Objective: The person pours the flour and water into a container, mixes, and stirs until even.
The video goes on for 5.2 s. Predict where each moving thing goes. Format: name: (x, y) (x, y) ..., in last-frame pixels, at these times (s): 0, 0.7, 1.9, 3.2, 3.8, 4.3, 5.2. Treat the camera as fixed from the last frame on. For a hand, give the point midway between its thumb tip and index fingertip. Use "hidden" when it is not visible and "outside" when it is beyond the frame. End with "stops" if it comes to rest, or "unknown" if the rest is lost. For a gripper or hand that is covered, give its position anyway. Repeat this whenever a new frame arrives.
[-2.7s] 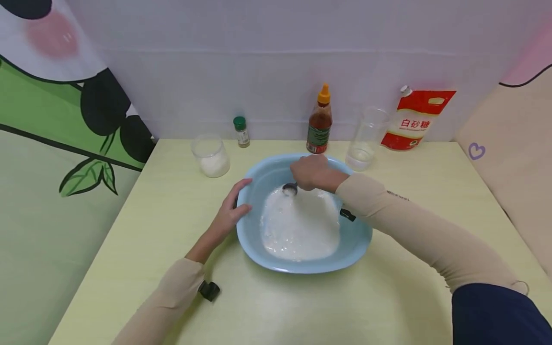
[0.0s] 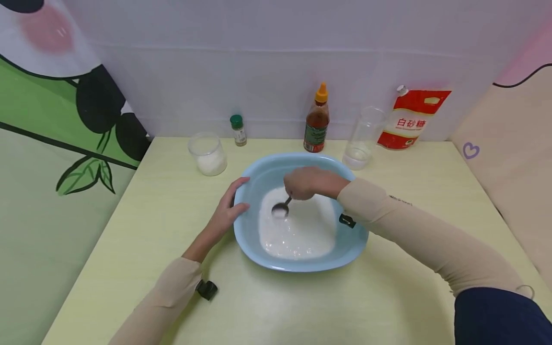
metal spoon: (284, 206) (310, 238) (307, 239) (298, 240) (295, 187) (322, 237) (326, 208)
right hand: (291, 198) (305, 217) (306, 217) (297, 221) (298, 179) (313, 216) (312, 194)

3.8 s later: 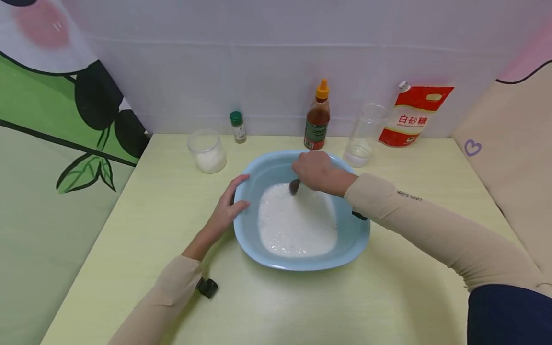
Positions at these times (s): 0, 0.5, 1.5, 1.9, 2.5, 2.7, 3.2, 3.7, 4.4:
metal spoon: (295, 185) (322, 235) (326, 207) (271, 208) (326, 201) (288, 227) (302, 188) (286, 227) (325, 198)
right hand: (298, 177) (313, 214) (312, 193) (277, 200) (316, 188) (292, 210) (301, 176) (290, 210) (323, 186)

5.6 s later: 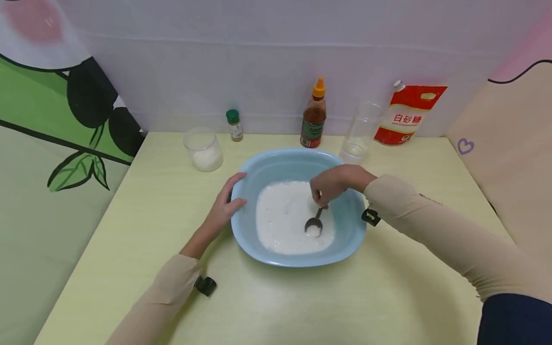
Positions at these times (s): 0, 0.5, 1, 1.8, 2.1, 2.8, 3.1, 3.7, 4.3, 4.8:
metal spoon: (316, 221) (290, 189) (326, 228) (288, 185) (331, 203) (288, 179) (326, 197) (267, 205) (303, 231) (284, 183)
right hand: (315, 205) (294, 180) (320, 210) (291, 175) (320, 190) (291, 173) (310, 186) (271, 195) (297, 214) (288, 178)

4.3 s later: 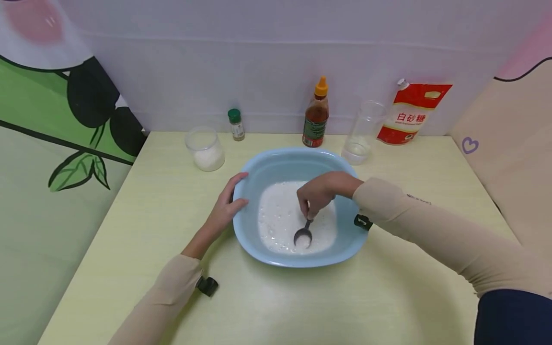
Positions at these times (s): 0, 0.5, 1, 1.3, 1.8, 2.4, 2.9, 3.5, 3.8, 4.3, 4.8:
metal spoon: (304, 232) (285, 183) (320, 227) (269, 207) (269, 203) (269, 199) (312, 196) (285, 187) (327, 188) (269, 212) (330, 204)
right hand: (299, 214) (289, 178) (312, 211) (275, 199) unknown

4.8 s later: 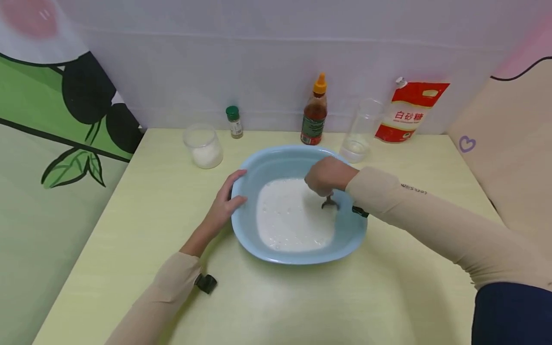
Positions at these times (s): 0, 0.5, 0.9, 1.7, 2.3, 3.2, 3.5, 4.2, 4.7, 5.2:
metal spoon: (329, 202) (276, 230) (284, 177) (267, 217) (327, 193) (327, 209) (326, 213) (299, 180) (294, 233) (290, 177)
right hand: (316, 191) (278, 213) (286, 176) (270, 205) (315, 185) (298, 179) (309, 205) (299, 176) (292, 218) (289, 176)

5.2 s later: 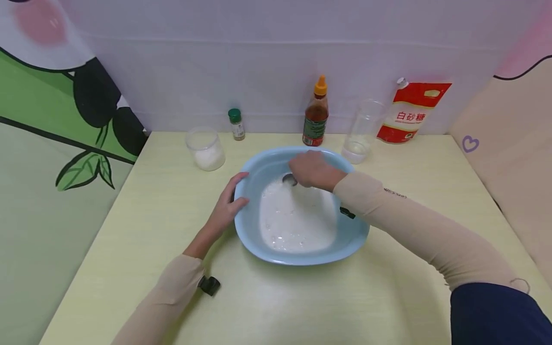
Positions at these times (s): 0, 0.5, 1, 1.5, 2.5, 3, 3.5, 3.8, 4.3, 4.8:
metal spoon: (291, 178) (288, 224) (306, 178) (280, 233) (286, 213) (287, 183) (304, 229) (270, 201) (322, 190) (285, 232)
right hand: (290, 177) (289, 210) (304, 172) (283, 218) (288, 203) (287, 178) (300, 212) (272, 191) (313, 181) (285, 216)

